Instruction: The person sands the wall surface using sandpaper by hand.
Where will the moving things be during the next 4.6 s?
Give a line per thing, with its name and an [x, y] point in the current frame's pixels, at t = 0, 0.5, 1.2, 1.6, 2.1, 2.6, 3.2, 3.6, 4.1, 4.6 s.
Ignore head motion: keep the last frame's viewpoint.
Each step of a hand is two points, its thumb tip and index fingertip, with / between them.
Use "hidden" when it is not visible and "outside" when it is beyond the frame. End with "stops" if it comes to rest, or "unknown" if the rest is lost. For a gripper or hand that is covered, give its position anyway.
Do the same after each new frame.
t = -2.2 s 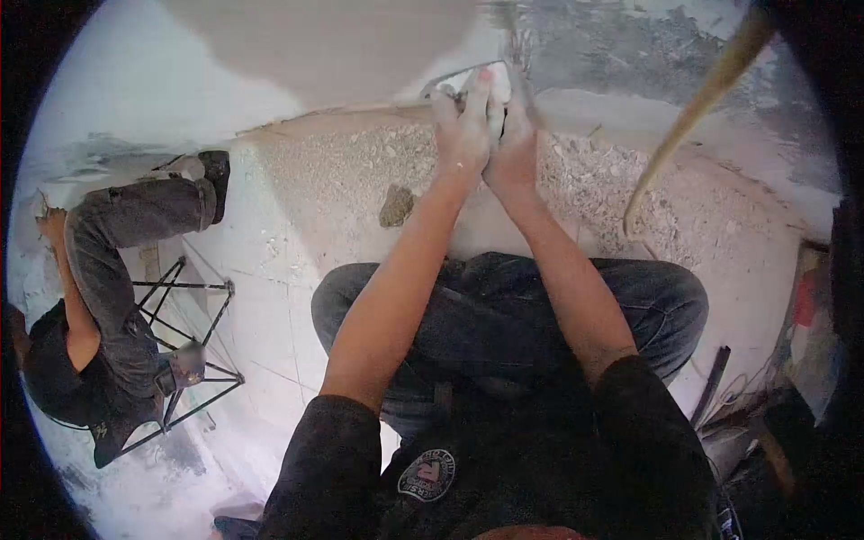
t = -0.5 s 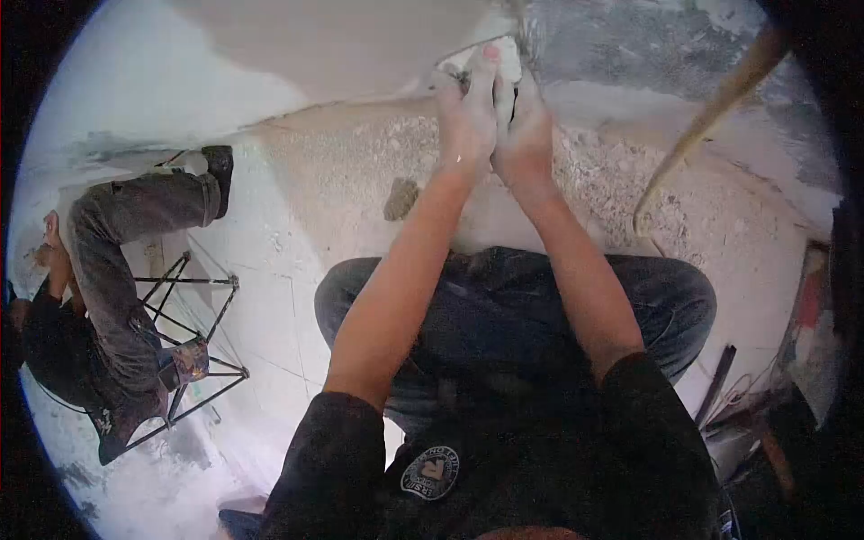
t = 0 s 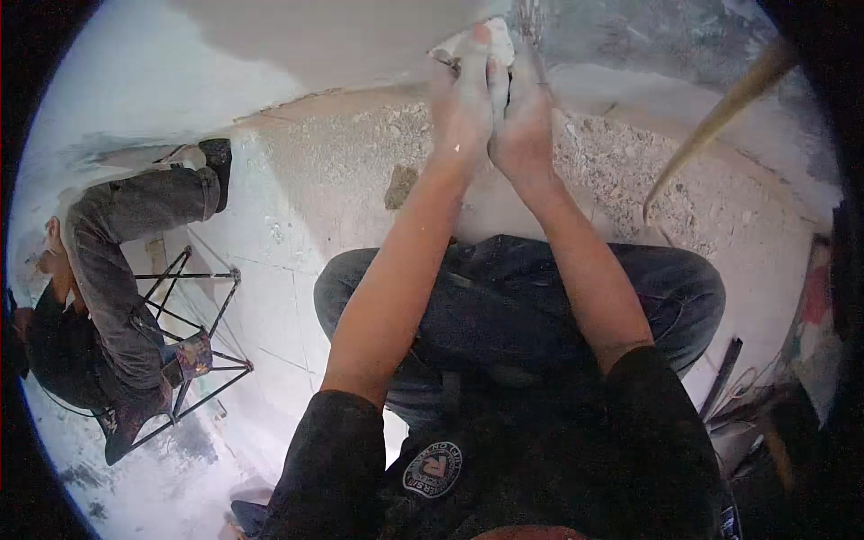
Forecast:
white sanding block with sandpaper: [477, 43] [478, 62] [475, 56] [469, 47] [471, 62] [475, 54] stops
left hand: [482, 33]/[476, 46] [490, 45]/[478, 53] [474, 41]/[483, 60] [468, 32]/[468, 47] [476, 44]/[469, 56] [479, 33]/[471, 49] [502, 51]/[469, 55] [477, 34]/[473, 46] stops
right hand: [491, 62]/[493, 59] [495, 76]/[501, 72] [488, 74]/[488, 69] [486, 67]/[487, 61] [483, 80]/[484, 83] [488, 70]/[493, 77] [486, 80]/[488, 76] [492, 60]/[494, 62] [488, 58]/[493, 62] [492, 64]/[495, 61]

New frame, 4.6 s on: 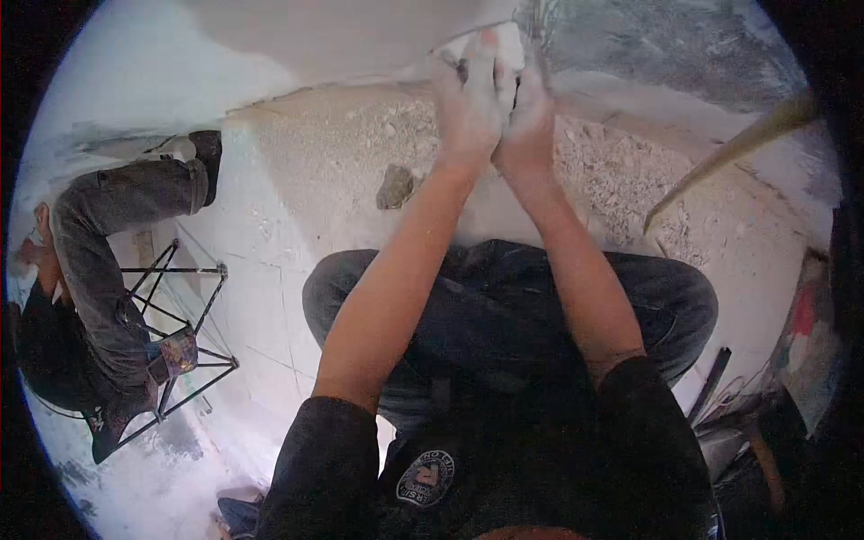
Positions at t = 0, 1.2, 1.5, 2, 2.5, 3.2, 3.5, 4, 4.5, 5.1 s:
white sanding block with sandpaper: [483, 49] [483, 35] [494, 29] [497, 42] [494, 51] [491, 67] [489, 68] [490, 66] [489, 40] [486, 60]
left hand: [481, 32]/[480, 46] [488, 31]/[468, 44] [525, 54]/[486, 31] [502, 20]/[499, 35] [503, 33]/[489, 49] [493, 53]/[488, 64] [493, 52]/[488, 66] [498, 51]/[490, 65] [479, 29]/[491, 44] [493, 48]/[486, 60]
right hand: [499, 66]/[501, 63] [493, 63]/[501, 53] [498, 66]/[508, 62] [508, 63]/[506, 60] [505, 69]/[505, 63] [499, 86]/[501, 88] [499, 89]/[506, 87] [505, 81]/[512, 76] [500, 61]/[512, 64] [500, 80]/[509, 75]

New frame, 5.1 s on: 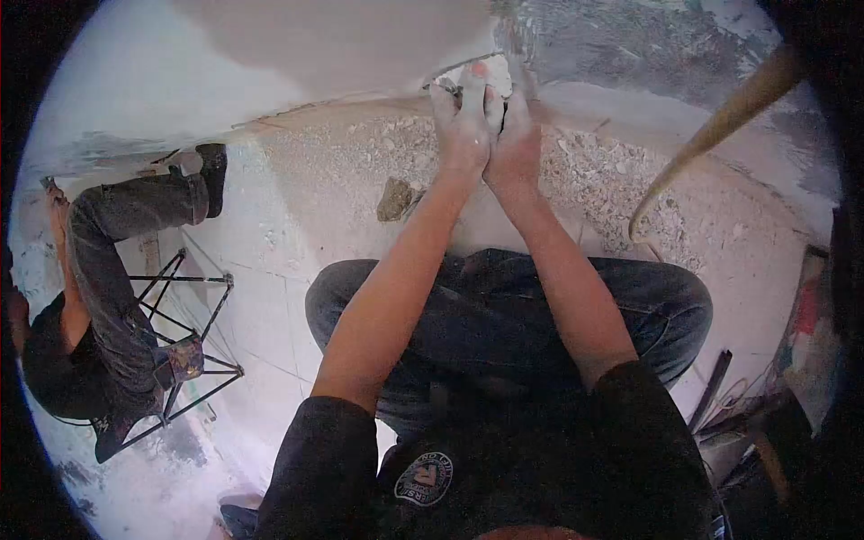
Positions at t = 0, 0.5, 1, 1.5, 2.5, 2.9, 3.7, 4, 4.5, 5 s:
white sanding block with sandpaper: [474, 77] [466, 61] [463, 59] [462, 56] [466, 71] [461, 48] [461, 69] [453, 61] [458, 68] [468, 56]
left hand: [478, 65]/[474, 77] [463, 51]/[463, 67] [466, 50]/[468, 62] [469, 48]/[453, 61] [460, 59]/[467, 72] [467, 41]/[455, 53] [475, 63]/[462, 74] [449, 48]/[449, 62] [466, 55]/[462, 67] [479, 61]/[471, 64]
right hand: [486, 95]/[497, 90] [483, 75]/[491, 70] [475, 75]/[484, 83] [474, 73]/[482, 78] [476, 87]/[479, 92] [474, 72]/[484, 74] [475, 81]/[483, 78] [465, 76]/[472, 82] [469, 81]/[474, 84] [471, 75]/[482, 78]

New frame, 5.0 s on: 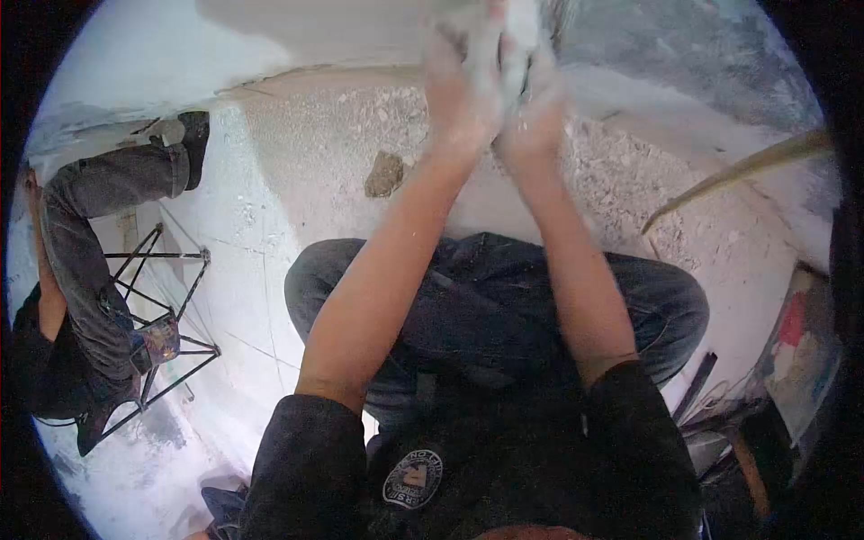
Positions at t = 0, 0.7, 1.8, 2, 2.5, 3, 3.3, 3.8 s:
white sanding block with sandpaper: [491, 23] [480, 42] [477, 34] [478, 19] [476, 32] [474, 33] [468, 41] [474, 37]
left hand: [504, 29]/[490, 33] [485, 25]/[472, 46] [490, 23]/[475, 33] [481, 7]/[474, 26] [479, 20]/[474, 33] [482, 13]/[485, 32] [472, 30]/[469, 42] [474, 13]/[475, 33]
right hand: [495, 43]/[503, 49] [491, 57]/[495, 66] [487, 45]/[495, 54] [492, 49]/[496, 55] [485, 54]/[495, 64] [484, 50]/[492, 58] [482, 55]/[487, 63] [489, 50]/[496, 51]

